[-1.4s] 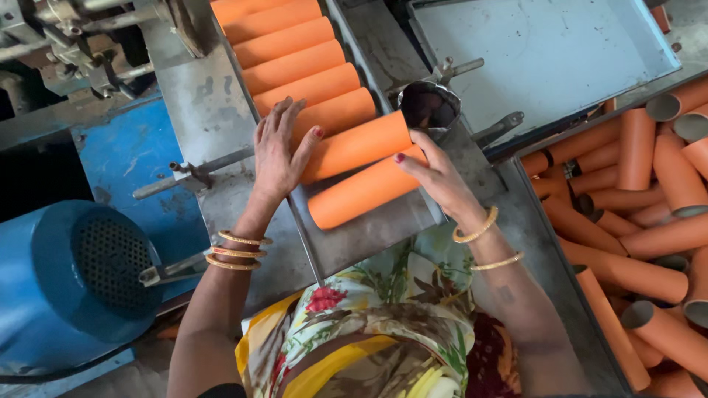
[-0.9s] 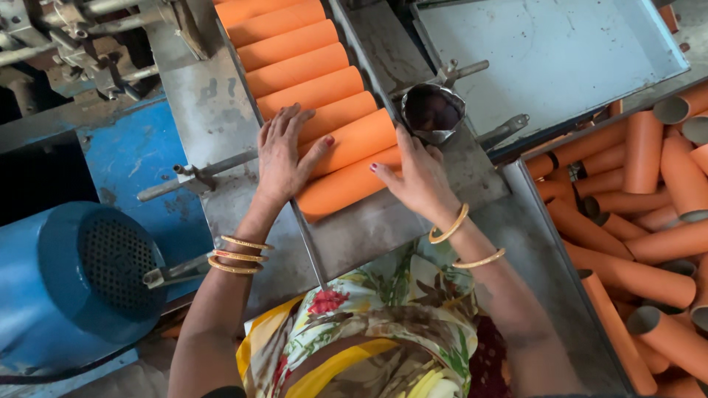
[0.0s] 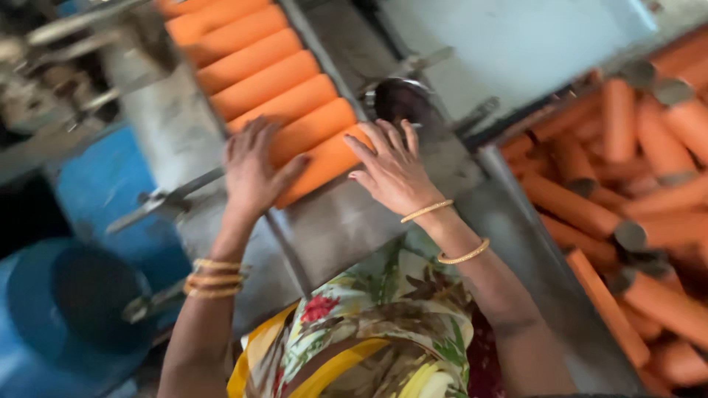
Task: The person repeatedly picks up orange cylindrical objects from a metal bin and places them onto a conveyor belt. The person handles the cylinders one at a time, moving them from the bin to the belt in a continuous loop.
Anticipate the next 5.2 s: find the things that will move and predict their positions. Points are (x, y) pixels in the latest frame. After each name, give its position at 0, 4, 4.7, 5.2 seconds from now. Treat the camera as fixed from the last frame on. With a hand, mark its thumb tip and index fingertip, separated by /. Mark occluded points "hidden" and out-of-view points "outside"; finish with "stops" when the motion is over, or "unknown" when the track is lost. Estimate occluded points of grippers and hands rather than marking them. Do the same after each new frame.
orange cardboard tube: (310, 129) (264, 53) stops
orange cardboard tube: (326, 164) hidden hidden (278, 60)
right hand: (353, 177)/(348, 137) (680, 183)/(700, 164) outside outside

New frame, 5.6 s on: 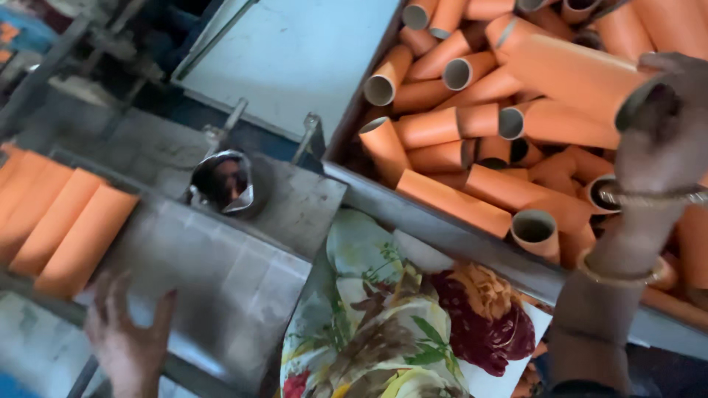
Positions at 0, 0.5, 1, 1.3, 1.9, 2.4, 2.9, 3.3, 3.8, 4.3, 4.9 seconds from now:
orange cardboard tube: (581, 80) (283, 290) (95, 240) (53, 266) (74, 219) (6, 232) (6, 232) (6, 232) (6, 232) hidden hidden
orange cardboard tube: (570, 124) (255, 309) (338, 280) (253, 348) (88, 241) (11, 249) stops
orange cardboard tube: hidden (373, 151) (373, 151) (373, 151) (373, 151) (371, 133) (375, 177) (157, 218) (51, 224) stops
orange cardboard tube: hidden hidden hidden hidden (390, 217) (390, 217) (390, 217) (425, 176) (422, 147) (180, 216) (104, 226)
bunch of orange cardboard tubes: hidden hidden hidden hidden hidden hidden hidden (365, 157) (365, 157) (365, 157) (399, 133)
left hand: (176, 292)/(131, 274) (308, 296)/(288, 232) (151, 235)/(100, 204) (318, 302)/(284, 233) (130, 256)/(90, 227) (188, 244)/(144, 208) (343, 269)/(305, 199) (180, 243)/(138, 196) (236, 246)/(183, 193) (199, 241)/(160, 190) (123, 260)/(77, 242)
right hand: (661, 97)/(641, 75) (352, 230)/(342, 212) (421, 215)/(423, 183) (410, 265)/(409, 225) (425, 156)/(426, 114) (377, 139)/(368, 114) (424, 183)/(430, 184) (425, 178)/(417, 140) (408, 181)/(427, 117) (445, 119)/(464, 81) (446, 100)/(446, 98)

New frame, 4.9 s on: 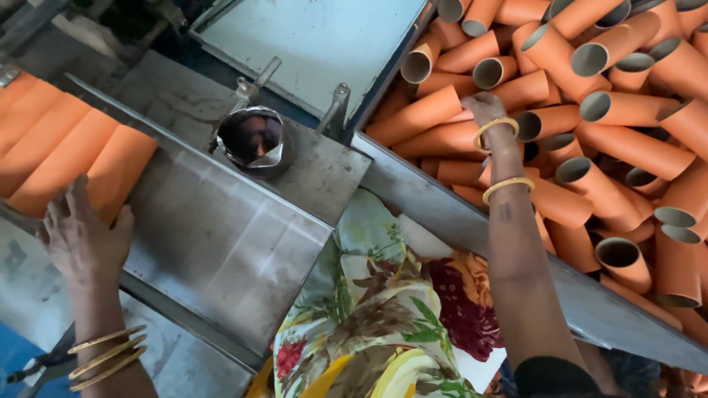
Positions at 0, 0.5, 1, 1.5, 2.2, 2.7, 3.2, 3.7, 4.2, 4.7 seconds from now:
orange cardboard tube: (116, 175) (107, 172) (47, 197) outside outside outside outside hidden hidden hidden
bunch of orange cardboard tubes: (426, 124) (418, 129) (288, 135) (128, 229) (72, 220) (74, 186) (58, 164) stops
orange cardboard tube: hidden hidden hidden hidden (419, 203) (444, 190) (462, 181) (333, 274) (135, 189) (106, 173)
left hand: (126, 214)/(81, 188) (125, 203)/(76, 182) (88, 199)/(41, 188) (180, 263)/(123, 216) (183, 251)/(147, 212) (145, 227)/(106, 184) (205, 227)/(164, 183) (340, 269)/(338, 206) (142, 223)/(104, 188) (247, 229)/(221, 181)
right hand: (465, 101)/(465, 100) (467, 111)/(466, 101) (448, 88)/(455, 96) (217, 160)/(192, 151) (258, 187)/(244, 168) (430, 169)/(432, 142) (474, 178)/(480, 148) (406, 275)/(413, 210) (488, 138)/(509, 109) (497, 109)/(527, 82)

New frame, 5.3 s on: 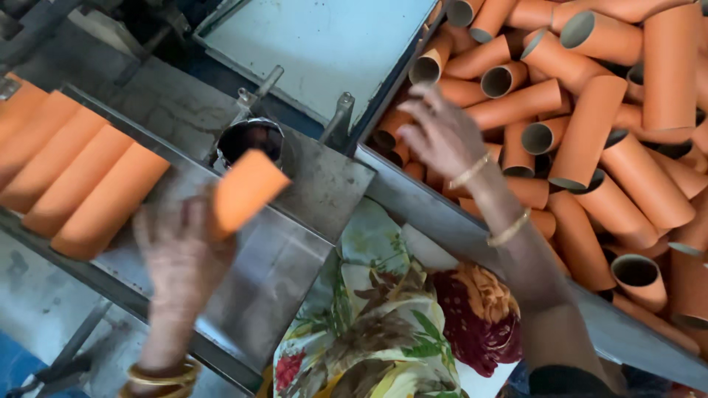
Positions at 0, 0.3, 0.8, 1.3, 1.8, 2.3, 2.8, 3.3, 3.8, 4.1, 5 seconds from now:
orange cardboard tube: (241, 199) (130, 194) (140, 188) (140, 188) (140, 188) (140, 188) (140, 188) (140, 188) hidden hidden hidden
orange cardboard tube: (431, 61) (432, 59) (369, 152) (166, 211) (130, 200) (130, 200) (130, 200) (130, 200) (130, 200) (130, 200) hidden
orange cardboard tube: (587, 133) (587, 133) (587, 133) (592, 119) (434, 158) (189, 214) (167, 213) (127, 200) stops
orange cardboard tube: (514, 106) (514, 106) (514, 106) (514, 106) (514, 106) (514, 106) (527, 107) (357, 277) (176, 211) (136, 178) (136, 178)
orange cardboard tube: (547, 135) (547, 135) (547, 135) (547, 135) (547, 135) (551, 139) (555, 142) (399, 318) (393, 264) (354, 268) (176, 206)
left hand: (230, 235)/(208, 181) (136, 232)/(99, 200) (304, 243)/(269, 176) (176, 241)/(138, 191) (268, 252)/(298, 207) (189, 248)/(158, 199) (170, 243)/(135, 208) (349, 314)/(337, 231) (177, 247)/(149, 195) (302, 289)/(280, 227) (194, 241)/(157, 200)
right hand: (405, 140)/(406, 112) (433, 110)/(436, 87) (401, 237)/(399, 194) (537, 161)/(587, 116) (448, 219)/(464, 168) (531, 137)/(550, 82) (565, 124)/(567, 93) (439, 270)/(419, 277) (447, 244)/(428, 243) (411, 251)/(399, 250) (544, 110)/(546, 90)

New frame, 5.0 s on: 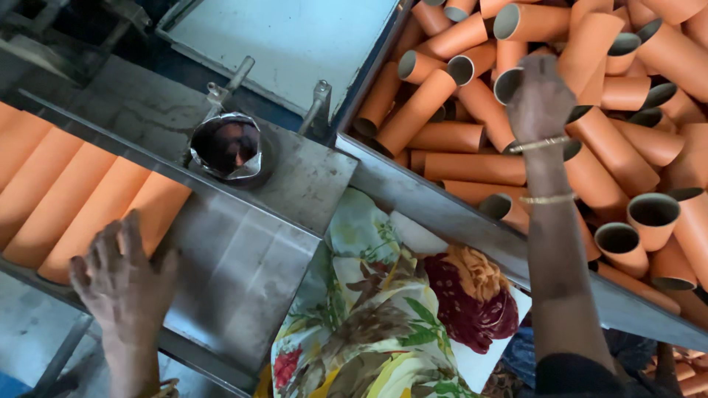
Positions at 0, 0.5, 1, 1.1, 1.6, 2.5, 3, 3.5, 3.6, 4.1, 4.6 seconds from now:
orange cardboard tube: (150, 219) (54, 212) (54, 212) (54, 212) (54, 212) (54, 212) (54, 212) (54, 212) (54, 212) hidden hidden
orange cardboard tube: (518, 81) (346, 242) (147, 220) (147, 217) (73, 216) (73, 216) (73, 216) (73, 216) (73, 216) (73, 216) hidden
orange cardboard tube: (584, 55) (584, 55) (551, 64) (551, 62) (333, 210) (137, 225) (127, 223) (103, 236) stops
orange cardboard tube: hidden hidden hidden hidden (472, 60) (441, 45) (450, 55) (294, 250) (229, 236) (137, 236) (137, 236)
orange cardboard tube: (416, 113) (416, 113) (416, 113) (416, 113) (416, 113) (396, 125) (458, 108) (359, 267) (368, 245) (344, 258) (176, 245)
left hand: (177, 252)/(131, 213) (308, 277)/(308, 212) (152, 256)/(107, 219) (156, 256)/(112, 219) (316, 266)/(311, 217) (158, 259)/(105, 226) (175, 247)/(127, 210) (297, 287)/(267, 223) (238, 270)/(199, 213) (305, 295)/(277, 232) (202, 263)/(154, 216)
right hand: (521, 87)/(522, 66) (386, 202)/(364, 187) (522, 114)/(561, 60) (523, 111)/(565, 60) (391, 225)/(384, 174) (415, 76)/(417, 76) (493, 68)/(496, 67) (388, 261)/(377, 251) (398, 243)/(387, 235) (395, 258)/(376, 267) (481, 137)/(492, 99)

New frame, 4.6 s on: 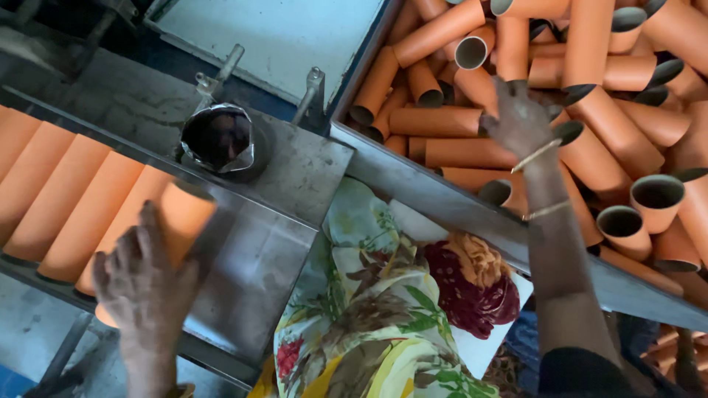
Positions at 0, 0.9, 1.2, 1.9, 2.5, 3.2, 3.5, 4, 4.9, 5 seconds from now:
orange cardboard tube: (168, 235) (112, 222) (112, 222) (112, 222) (112, 222) (112, 222) (112, 222) hidden hidden hidden
orange cardboard tube: (483, 95) (327, 232) (166, 235) (50, 213) stops
orange cardboard tube: hidden (538, 106) (534, 99) (363, 173) (180, 227) (165, 235) (82, 230) stops
orange cardboard tube: hidden hidden hidden (481, 147) (481, 147) (457, 123) (470, 130) (242, 228) (128, 227) (128, 227)
orange cardboard tube: hidden hidden hidden hidden (485, 181) (469, 147) (367, 139) (367, 139) (320, 200) (310, 212)
left hand: (198, 253)/(146, 207) (289, 271)/(285, 214) (190, 266)/(140, 222) (311, 263)/(279, 212) (181, 258)/(138, 218) (185, 254)/(141, 216) (235, 260)/(178, 216) (249, 269)/(210, 213) (298, 250)/(277, 208) (289, 247)/(267, 200)
right hand: (478, 120)/(490, 80) (377, 216)/(363, 164) (461, 122)/(477, 86) (409, 208)/(398, 197) (520, 184)/(539, 162) (506, 106)/(506, 104) (553, 126)/(531, 118) (411, 123)/(410, 97) (391, 199)/(374, 194) (381, 199)/(365, 183)

